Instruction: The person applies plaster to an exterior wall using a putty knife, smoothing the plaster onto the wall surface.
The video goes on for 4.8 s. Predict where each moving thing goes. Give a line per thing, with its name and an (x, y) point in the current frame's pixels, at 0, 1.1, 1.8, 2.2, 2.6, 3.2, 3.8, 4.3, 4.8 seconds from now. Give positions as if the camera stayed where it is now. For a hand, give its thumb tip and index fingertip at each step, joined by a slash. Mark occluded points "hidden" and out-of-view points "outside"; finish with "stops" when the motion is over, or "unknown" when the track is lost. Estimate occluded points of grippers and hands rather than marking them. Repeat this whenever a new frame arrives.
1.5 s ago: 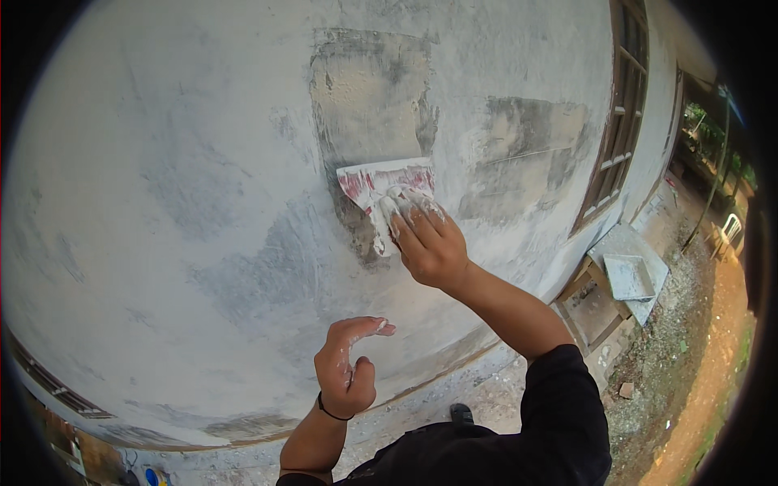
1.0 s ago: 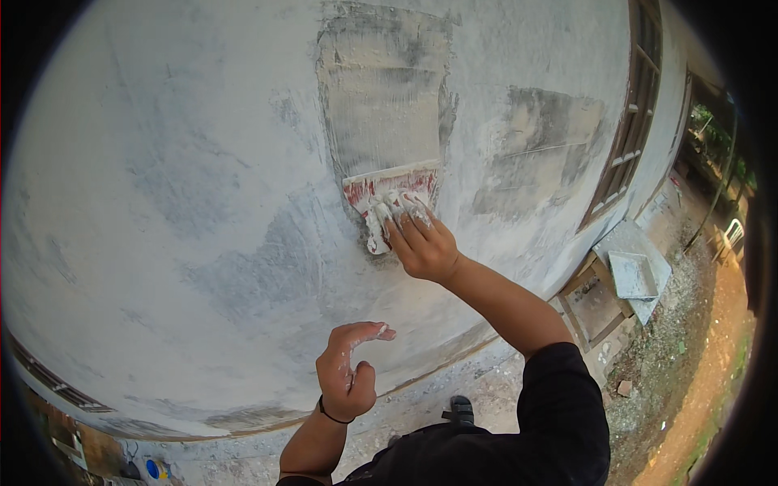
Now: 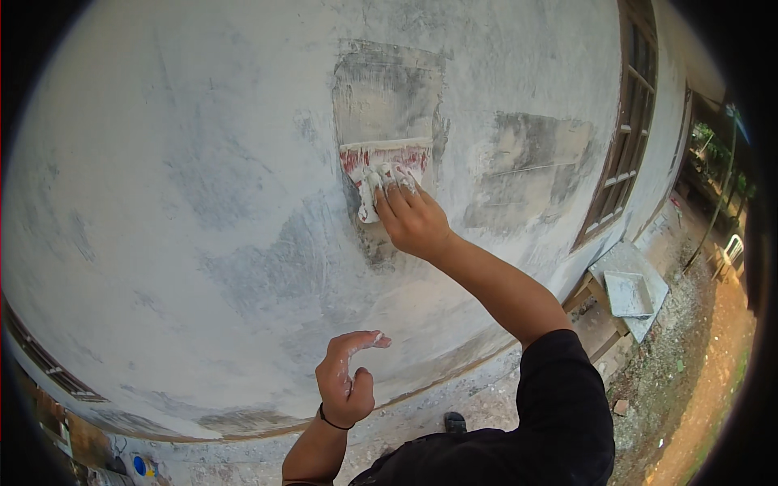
wide plaster-covered putty knife: (383, 166) (384, 206) (392, 153) (394, 50) (379, 203) (395, 224) (385, 186) (412, 58) (386, 204)
left hand: (359, 372)/(375, 337) (354, 377)/(368, 343) (356, 375)/(369, 341) (357, 371)/(371, 337) (342, 394)/(361, 363) (333, 404)/(344, 374) (351, 387)/(361, 352) (352, 380)/(364, 345) (344, 383)/(360, 351)
right hand: (389, 207)/(383, 187) (389, 244)/(382, 225) (426, 143)/(411, 133) (428, 66)/(419, 50) (386, 240)/(384, 224) (424, 215)/(415, 205) (409, 161)/(397, 158) (444, 80)/(435, 55) (393, 242)/(390, 229)

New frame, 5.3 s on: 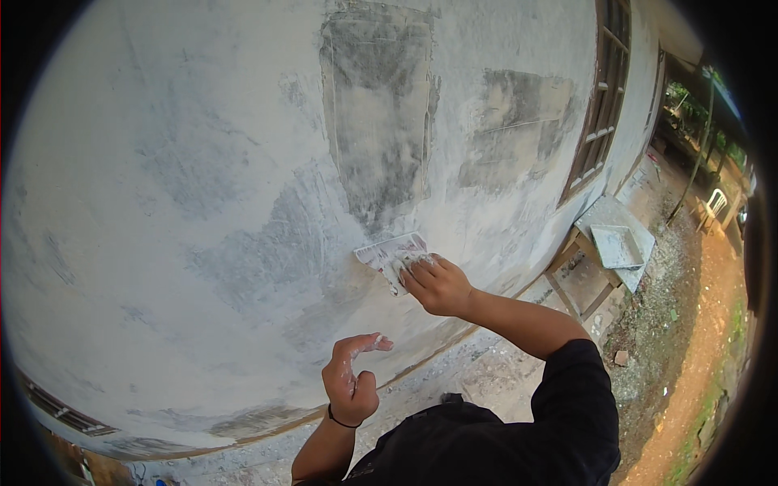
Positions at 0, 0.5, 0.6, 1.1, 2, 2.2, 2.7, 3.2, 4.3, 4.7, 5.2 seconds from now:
wide plaster-covered putty knife: (393, 256) (417, 86) (408, 130) (387, 285) (365, 234) (347, 286) (343, 276) (372, 246) (406, 224) (341, 301) (391, 243)
left hand: (362, 374)/(374, 338) (374, 371)/(383, 333) (378, 370)/(387, 330) (380, 363)/(384, 323) (298, 406)/(309, 380) (304, 405)/(318, 380) (316, 390)/(329, 358) (313, 393)/(325, 359) (322, 390)/(334, 354) (321, 392)/(334, 357) (349, 369)/(360, 339)
right hand: (411, 282)/(407, 269) (434, 132)/(427, 110) (420, 170)/(414, 151) (405, 301)/(397, 288) (366, 268)/(367, 258) (352, 314)/(353, 304) (370, 269)/(366, 268) (377, 280)/(377, 264) (420, 247)/(415, 233) (346, 331)/(344, 317) (414, 249)/(410, 237)

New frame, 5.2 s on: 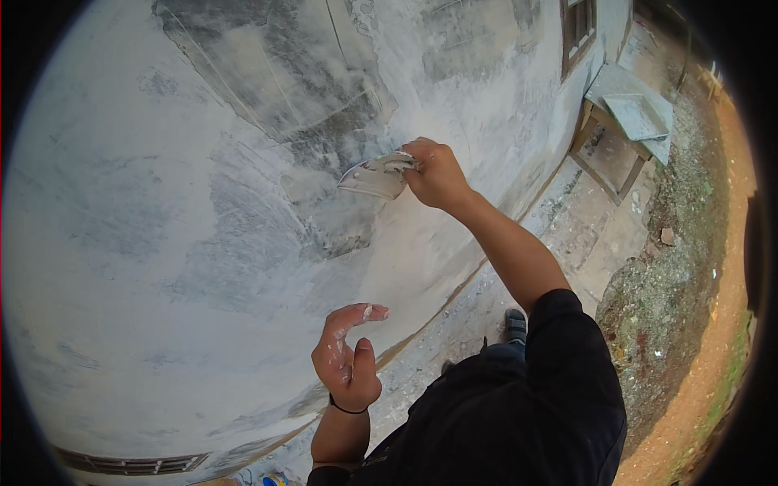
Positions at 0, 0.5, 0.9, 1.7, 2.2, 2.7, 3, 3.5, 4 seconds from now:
wide plaster-covered putty knife: (378, 175) (396, 144) (361, 244) (391, 160) (482, 269) (631, 202) (677, 168) (672, 124) (654, 120)
left hand: (364, 345)/(363, 309) (363, 346)/(362, 309) (375, 348)/(378, 305) (449, 319)/(447, 275) (471, 338)/(474, 301) (617, 213)/(622, 194) (665, 154)/(668, 145) (645, 99)/(647, 98) (657, 80)/(656, 80)
right hand: (408, 172)/(398, 160) (398, 182)/(397, 165) (381, 267)/(376, 255) (411, 191)/(407, 177) (498, 273)/(495, 268) (645, 196)/(635, 193) (686, 171)/(680, 168) (678, 126)/(675, 125) (660, 125)/(658, 126)

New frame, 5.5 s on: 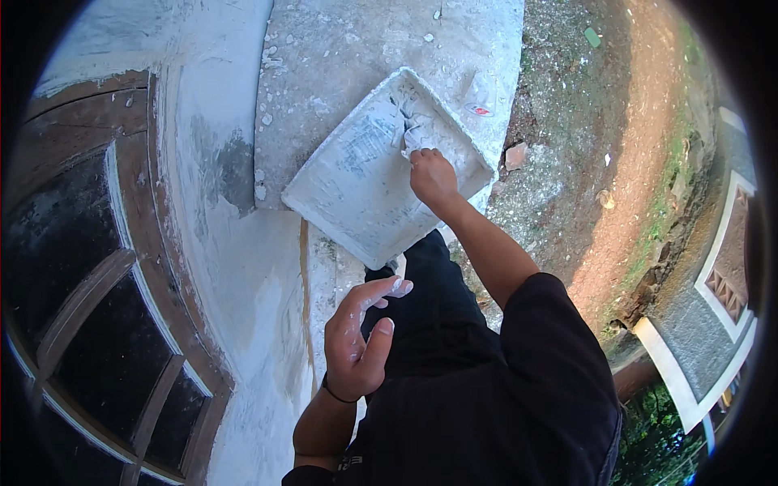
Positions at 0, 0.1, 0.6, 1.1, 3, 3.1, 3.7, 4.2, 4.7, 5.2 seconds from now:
wide plaster-covered putty knife: (418, 141) (421, 146) (410, 137) (435, 152) (434, 151) (426, 155) (438, 155) (446, 163) (430, 149) (455, 146)
left hand: (389, 323)/(396, 281) (382, 322)/(386, 280) (382, 324)/(389, 277) (387, 319)/(393, 276) (384, 331)/(393, 287) (388, 328)/(396, 289) (387, 316)/(396, 270) (482, 283)/(495, 234) (439, 259)/(435, 201) (437, 259)/(430, 204)
right hand: (422, 166)/(420, 162) (433, 159)/(431, 154) (426, 152)/(422, 148) (449, 169)/(447, 163) (437, 171)/(438, 164) (433, 176)/(434, 169) (446, 170)/(449, 165) (453, 179)/(456, 172) (423, 170)/(426, 168) (440, 165)/(441, 161)

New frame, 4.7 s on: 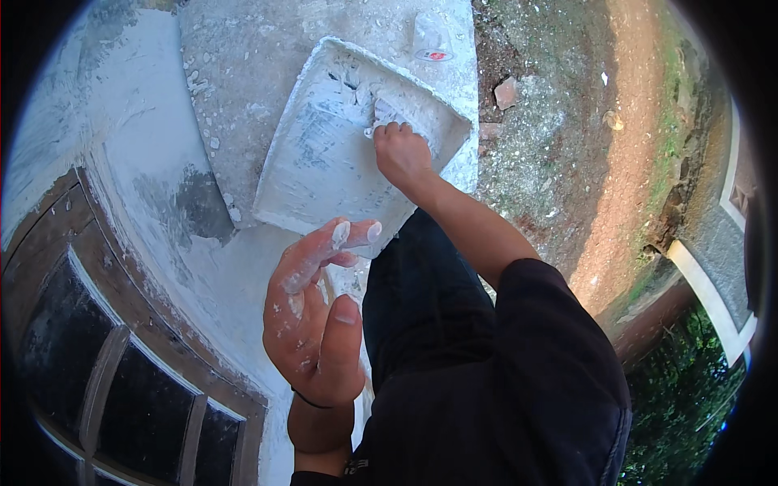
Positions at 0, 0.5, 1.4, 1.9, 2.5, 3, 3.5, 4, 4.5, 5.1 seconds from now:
wide plaster-covered putty knife: (388, 117) (414, 105) (380, 109) (413, 133) (380, 200) (295, 449) outside outside outside outside
left hand: (350, 305)/(328, 226) (363, 294)/(337, 223) (387, 290)/(368, 218) (388, 294)/(370, 226) outside outside outside outside outside outside
right hand: (387, 143)/(390, 139) (403, 131)/(404, 126) (386, 133)/(386, 131) (431, 132)/(429, 124) (425, 179)/(385, 147) (295, 455)/(259, 439) outside outside outside outside

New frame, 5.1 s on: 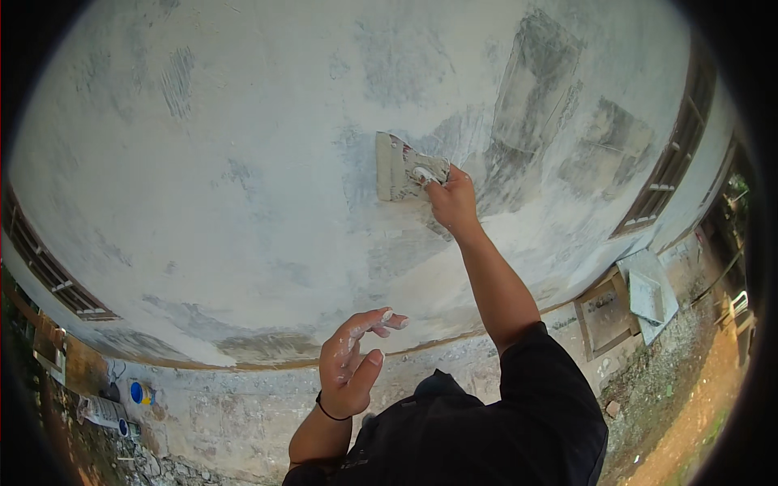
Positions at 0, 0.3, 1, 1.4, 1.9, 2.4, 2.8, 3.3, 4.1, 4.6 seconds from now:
wide plaster-covered putty knife: (406, 169) (422, 166) (423, 163) (370, 180) (413, 176) (443, 176) (386, 171) (356, 200) (442, 181) (426, 174)
left hand: (381, 355)/(384, 309) (359, 335)/(368, 294) (326, 314)/(348, 279) (309, 315)/(333, 279) (337, 297)/(367, 264) (322, 301)/(353, 270) (295, 308)/(319, 276) (303, 311)/(328, 275) (369, 302)/(411, 268) (311, 324)/(343, 289)
right hand: (426, 180)/(422, 168) (445, 177)/(444, 162) (391, 188)/(396, 179) (353, 216)/(360, 197) (438, 189)/(438, 173) (434, 203)/(444, 187) (357, 203)/(369, 192) (369, 221)/(375, 212) (460, 203)/(471, 202) (400, 201)/(408, 198)

